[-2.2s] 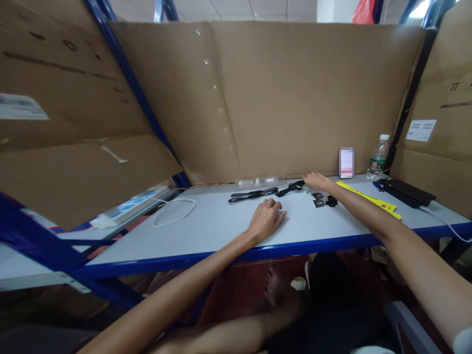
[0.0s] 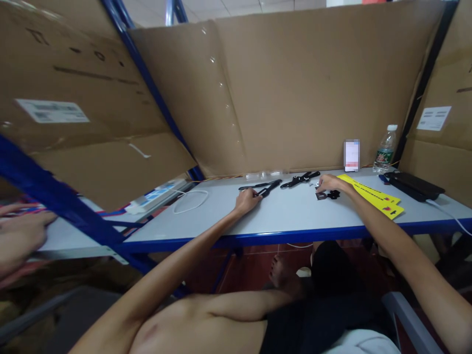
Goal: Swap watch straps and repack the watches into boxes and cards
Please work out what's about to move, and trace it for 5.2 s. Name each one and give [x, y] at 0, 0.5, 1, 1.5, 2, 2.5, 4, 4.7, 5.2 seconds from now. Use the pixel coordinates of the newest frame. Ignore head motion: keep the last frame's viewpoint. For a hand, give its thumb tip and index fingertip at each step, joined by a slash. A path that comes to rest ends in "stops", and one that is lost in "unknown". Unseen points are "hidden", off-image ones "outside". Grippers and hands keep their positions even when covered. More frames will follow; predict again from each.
black watch strap: [263, 192] [266, 197] [281, 201] [294, 200] [301, 201] [301, 201] [296, 205] [297, 203] [301, 203]
small square metal plate: hidden hidden [322, 186] [323, 179] [302, 187] [298, 194] [296, 205] [298, 204] [301, 204]
left hand: [261, 196]/[258, 195] [261, 203]/[261, 201] [271, 206]/[274, 205] [284, 203]/[289, 200] [292, 205]/[295, 202] [291, 205]/[293, 203] [287, 206]/[292, 200] [283, 209]/[297, 208] [284, 209]/[297, 207]

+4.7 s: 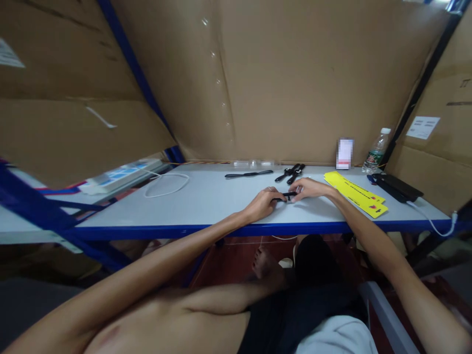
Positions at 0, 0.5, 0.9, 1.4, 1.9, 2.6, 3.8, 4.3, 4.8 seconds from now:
small black watch part: hidden [323, 190] [305, 184] hidden hidden hidden hidden hidden hidden
left hand: [272, 202]/[287, 202] [274, 202]/[287, 201] [273, 202]/[285, 192] [273, 201]/[286, 200] [273, 202]/[287, 201] [273, 202]/[287, 200] [272, 202]/[283, 193] [288, 203]/[286, 195] [291, 201]/[286, 195]
right hand: [295, 198]/[292, 191] [324, 195]/[320, 191] [305, 185]/[304, 184] [308, 170]/[305, 170] [307, 182]/[307, 181] [291, 196]/[289, 198] stops

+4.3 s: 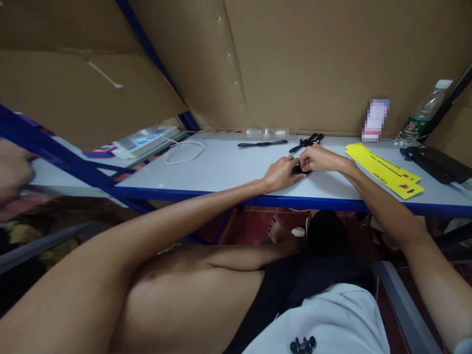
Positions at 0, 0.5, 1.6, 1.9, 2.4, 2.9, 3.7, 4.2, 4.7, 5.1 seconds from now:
left hand: [303, 176]/[301, 168] [307, 174]/[301, 167] [308, 173]/[303, 168] [308, 174]/[302, 169] [296, 174]/[301, 169] stops
right hand: [305, 169]/[303, 172] [306, 165]/[303, 170] [304, 169]/[305, 168] [306, 168]/[305, 169] [307, 172]/[304, 172] [307, 171]/[303, 172] [304, 167]/[307, 171] [300, 155]/[310, 163] [300, 156]/[303, 164] [302, 152]/[304, 160]

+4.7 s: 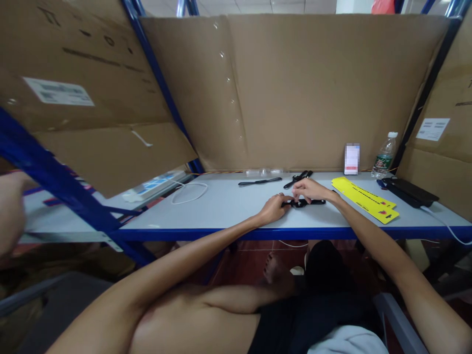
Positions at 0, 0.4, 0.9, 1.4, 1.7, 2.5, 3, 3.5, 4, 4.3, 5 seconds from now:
right hand: [292, 191]/[295, 198] [293, 188]/[296, 194] [297, 189]/[298, 194] [305, 209]/[307, 202] [306, 208]/[308, 202] [303, 210]/[309, 204] [304, 209]/[308, 203] [300, 205]/[295, 203] [293, 192]/[303, 199] [292, 195]/[300, 202] [293, 194]/[298, 199]

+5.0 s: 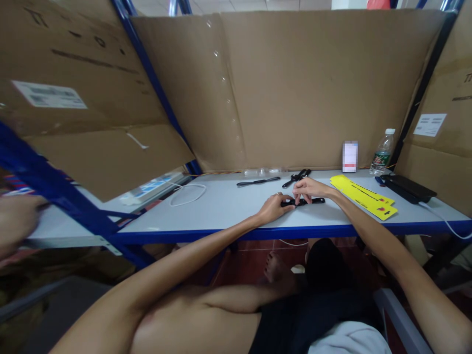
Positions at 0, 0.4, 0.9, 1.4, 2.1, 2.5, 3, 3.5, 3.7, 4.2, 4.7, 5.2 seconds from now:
left hand: [294, 206]/[295, 200] [294, 206]/[295, 200] [294, 207]/[294, 200] [293, 206]/[291, 201] [291, 208]/[287, 203] [294, 207]/[287, 206] [294, 206]/[285, 211] [294, 205]/[287, 210] [293, 206]/[288, 210] [293, 208]/[292, 209] [293, 207]/[286, 212] [293, 207]/[286, 212]
right hand: [291, 193]/[297, 198] [299, 203]/[296, 202] [294, 205]/[300, 202] [294, 203]/[300, 203] [300, 187]/[305, 190] [307, 204]/[304, 200] [300, 203]/[298, 201] [296, 201]/[301, 203] [299, 204]/[299, 205] [302, 206]/[302, 208] [299, 205]/[294, 209] [299, 206]/[299, 205]

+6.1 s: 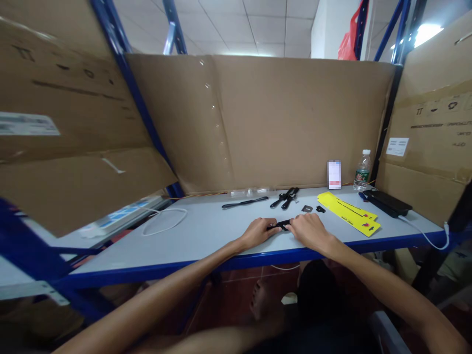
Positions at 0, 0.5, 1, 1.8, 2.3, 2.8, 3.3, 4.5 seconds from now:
black watch strap with case: [291, 198] [291, 198] [291, 198] [291, 198] [291, 198] [291, 198] [291, 198] [298, 191]
black watch strap: [284, 224] [287, 226] [286, 223] [287, 225] [291, 208] [304, 195] [301, 199] [306, 195]
left hand: [281, 228]/[272, 233] [281, 229]/[272, 234] [282, 228]/[275, 232] [279, 229]/[274, 232] [289, 212]/[284, 215] [303, 199]/[297, 197] [285, 209]/[272, 203] [294, 198]/[291, 198]

